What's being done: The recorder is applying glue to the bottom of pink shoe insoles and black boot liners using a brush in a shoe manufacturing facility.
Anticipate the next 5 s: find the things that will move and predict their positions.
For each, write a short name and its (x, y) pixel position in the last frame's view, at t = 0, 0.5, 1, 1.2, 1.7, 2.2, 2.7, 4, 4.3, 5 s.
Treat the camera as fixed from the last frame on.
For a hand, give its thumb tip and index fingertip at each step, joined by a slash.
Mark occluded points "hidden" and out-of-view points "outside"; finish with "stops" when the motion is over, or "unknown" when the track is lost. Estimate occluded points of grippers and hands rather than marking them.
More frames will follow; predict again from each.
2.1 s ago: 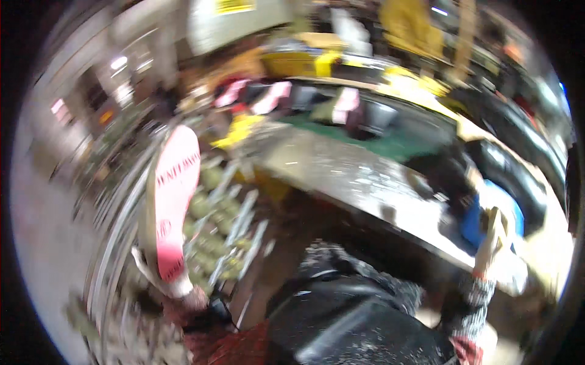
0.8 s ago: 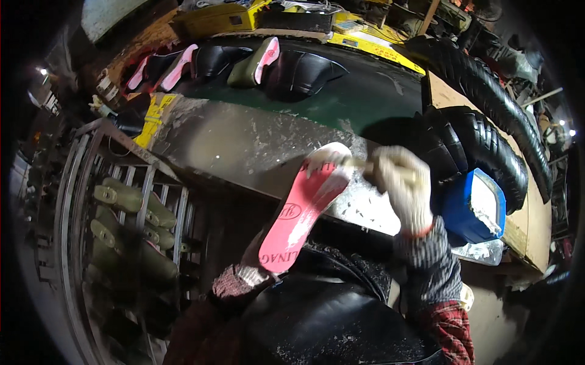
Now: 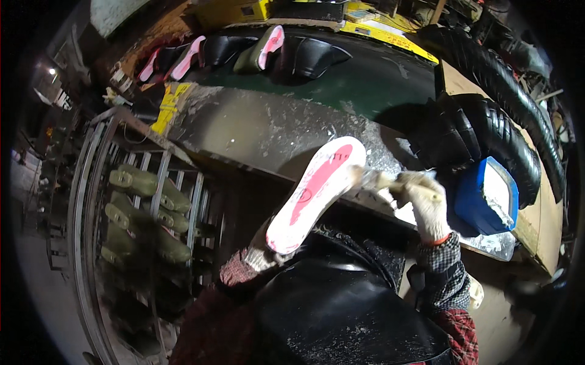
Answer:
wooden-handled glue brush: (384, 182) (433, 197) (518, 223) (515, 206) (481, 203) (365, 186) (273, 241) (410, 207) (341, 214) (444, 189)
green shoe last with pink insole: (314, 194) (342, 125) (288, 55) stops
black fur-lined boot upper: (428, 141) (428, 141) (441, 135) (432, 143) (271, 199) (266, 169) (313, 156) (323, 59) stops
left hand: (270, 208)/(300, 208) (280, 135)/(301, 159) (423, 127)/(427, 128) (405, 112)/(420, 118) (288, 226)/(283, 189) (266, 187)/(284, 178) (282, 177)/(303, 167) (307, 104)/(307, 96) unknown
right hand: (403, 189)/(398, 178) (437, 224)/(446, 207) (517, 246)/(523, 237) (515, 209)/(518, 208) (489, 217)/(493, 209) (385, 178)/(381, 175) (303, 270)/(294, 243) (417, 224)/(421, 212) (361, 227)/(360, 213) (458, 208)/(460, 192)

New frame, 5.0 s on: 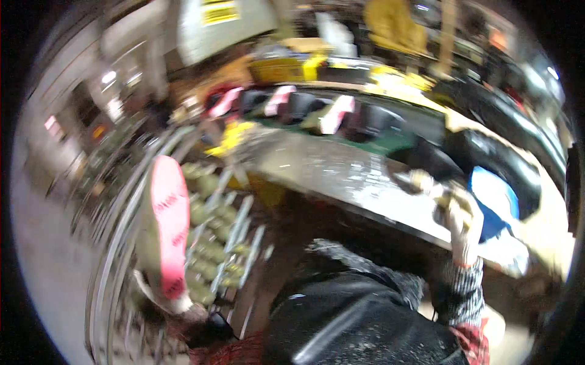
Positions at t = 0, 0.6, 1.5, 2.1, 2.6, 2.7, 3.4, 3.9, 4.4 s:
wooden-handled glue brush: (437, 192) (513, 224) (369, 182) (382, 191) (431, 198) (439, 204) (505, 227) (391, 170) (319, 172)
green shoe last with pink insole: (165, 228) (330, 208) (346, 211) (345, 198) (375, 133) stops
black fur-lined boot upper: (431, 160) (431, 160) (431, 160) (431, 160) (431, 160) (431, 160) (323, 219) (319, 188) (357, 174)
left hand: (142, 265)/(146, 247) (302, 222)/(319, 224) (308, 212)/(329, 220) (315, 192)/(334, 200) (389, 164)/(397, 180) (409, 170)/(414, 184) (269, 227)/(283, 225) (304, 208)/(317, 206) (317, 203)/(327, 198)
right hand: (450, 203)/(451, 193) (520, 222)/(519, 221) (376, 186)/(377, 184) (384, 212)/(384, 199) (435, 219)/(440, 204) (445, 226)/(450, 209) (512, 227)/(511, 228) (398, 176)/(398, 173) (326, 189)/(328, 172)

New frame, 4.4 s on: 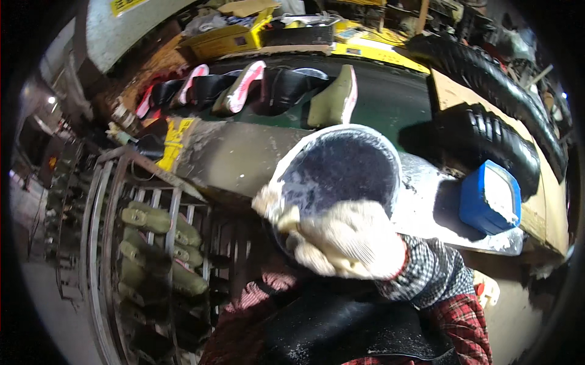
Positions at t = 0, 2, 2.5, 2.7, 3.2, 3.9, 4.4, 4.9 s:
wooden-handled glue brush: (292, 224) (396, 215) (474, 188) (524, 197) (516, 219) (373, 209) (396, 231) (400, 199)
green shoe last with pink insole: (149, 218) (133, 226) (193, 252) (262, 216) (314, 220) (331, 219) (331, 215) (319, 231)
black fur-lined boot upper: (338, 182) (347, 91) stops
left hand: (291, 232)/(303, 218) (159, 207)/(136, 228) (159, 305)/(172, 266) (208, 261)/(234, 219) (279, 244)/(309, 249) (303, 241)/(324, 237) (304, 234)/(329, 228) (292, 240)/(322, 244)
right hand: (308, 248)/(307, 222) (414, 226)/(415, 215) (488, 207)/(491, 193) (534, 209)/(532, 203) (527, 220)/(523, 217) (396, 211)/(389, 204) (409, 248)/(405, 235) (411, 219)/(410, 203)

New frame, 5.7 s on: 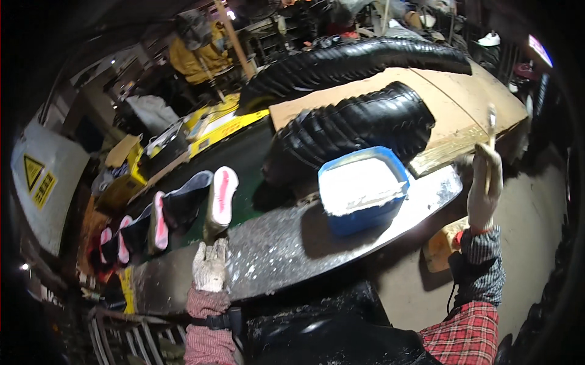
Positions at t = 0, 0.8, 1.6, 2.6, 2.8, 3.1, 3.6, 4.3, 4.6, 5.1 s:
wooden-handled glue brush: (492, 137) (434, 110) (402, 206) (177, 276) (183, 347) (278, 289) (264, 273) (286, 271) (268, 279) (325, 240)
green shoe last with pink insole: hidden hidden hidden outside outside outside outside outside outside (153, 352)
black fur-lined boot upper: (286, 164) (262, 193) (178, 298) (207, 304) (188, 286) (205, 296) (190, 296) (181, 214) stops
left hand: (201, 242)/(213, 237) (238, 207)/(244, 202) (182, 299)/(176, 281) (210, 307)/(216, 294) (203, 310)/(211, 298) (199, 297)/(215, 291) (199, 310)/(204, 299) (167, 310)/(164, 301) outside outside/(150, 362)
right hand: (474, 158)/(473, 146) (425, 127)/(427, 119) (415, 208)/(415, 204) (192, 287)/(184, 276) (200, 359)/(186, 343) (285, 302)/(281, 295) (278, 278)/(276, 276) (299, 275)/(297, 259) (277, 277)/(272, 263) (339, 237)/(337, 227)

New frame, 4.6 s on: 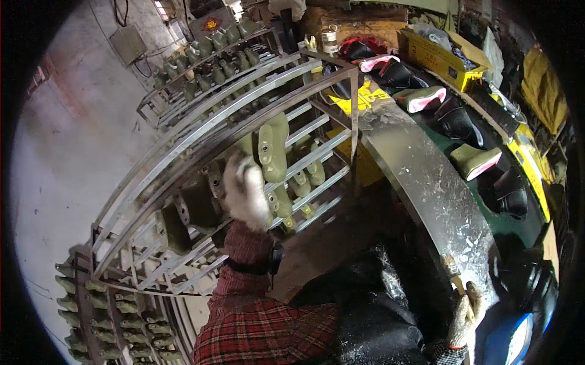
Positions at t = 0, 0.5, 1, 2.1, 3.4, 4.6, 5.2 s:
wooden-handled glue brush: (458, 285) (494, 331) hidden (483, 254) (482, 296) hidden (490, 208)
green shoe last with pink insole: (271, 146) (325, 161) (447, 244) (428, 248) (449, 231) (499, 174) (499, 174)
black fur-lined boot upper: hidden hidden (516, 266) (516, 266) (516, 266) (410, 201) (422, 229)
left hand: (254, 169)/(235, 156) (277, 163)/(303, 156) (415, 225)/(426, 236) (398, 234)/(412, 255) (422, 209)/(430, 231) (413, 210)/(428, 189) (400, 236)/(410, 221)
right hand: (465, 297)/(472, 286) (498, 342)/(502, 337) unknown

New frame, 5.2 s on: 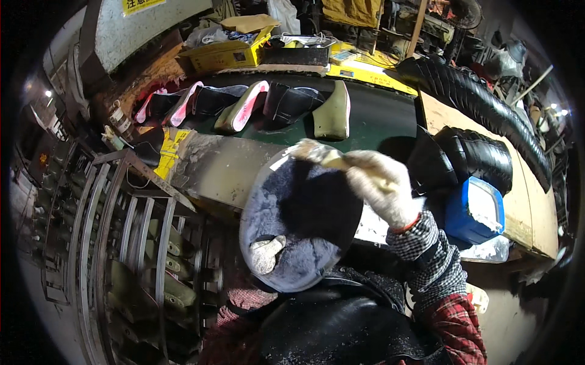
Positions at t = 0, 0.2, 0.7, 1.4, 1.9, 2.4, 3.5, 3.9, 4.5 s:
wooden-handled glue brush: (338, 162) (371, 218) (313, 268) (450, 204) (420, 241) (417, 231) (402, 234) (396, 230) (502, 219)
green shoe last with pink insole: hidden hidden hidden hidden hidden hidden (128, 238) (141, 272) (324, 212)
black fur-lined boot upper: (300, 219) (283, 210) (332, 196) (355, 227) (352, 189) (348, 109) stops
left hand: (284, 245)/(284, 223) (286, 244)/(289, 225) (313, 237)/(318, 219) (330, 235)/(337, 224) (330, 203)/(334, 201) (287, 181)/(292, 176) (143, 232)/(125, 250) (141, 309)/(138, 287) (277, 228)/(294, 220)
right hand: (357, 178)/(356, 162) (383, 218)/(380, 211) (332, 289)/(327, 264) (442, 231)/(445, 215) (432, 244)/(431, 239) (431, 236)/(428, 230) (417, 233)/(415, 231) (409, 231)/(410, 223) (509, 213)/(506, 216)

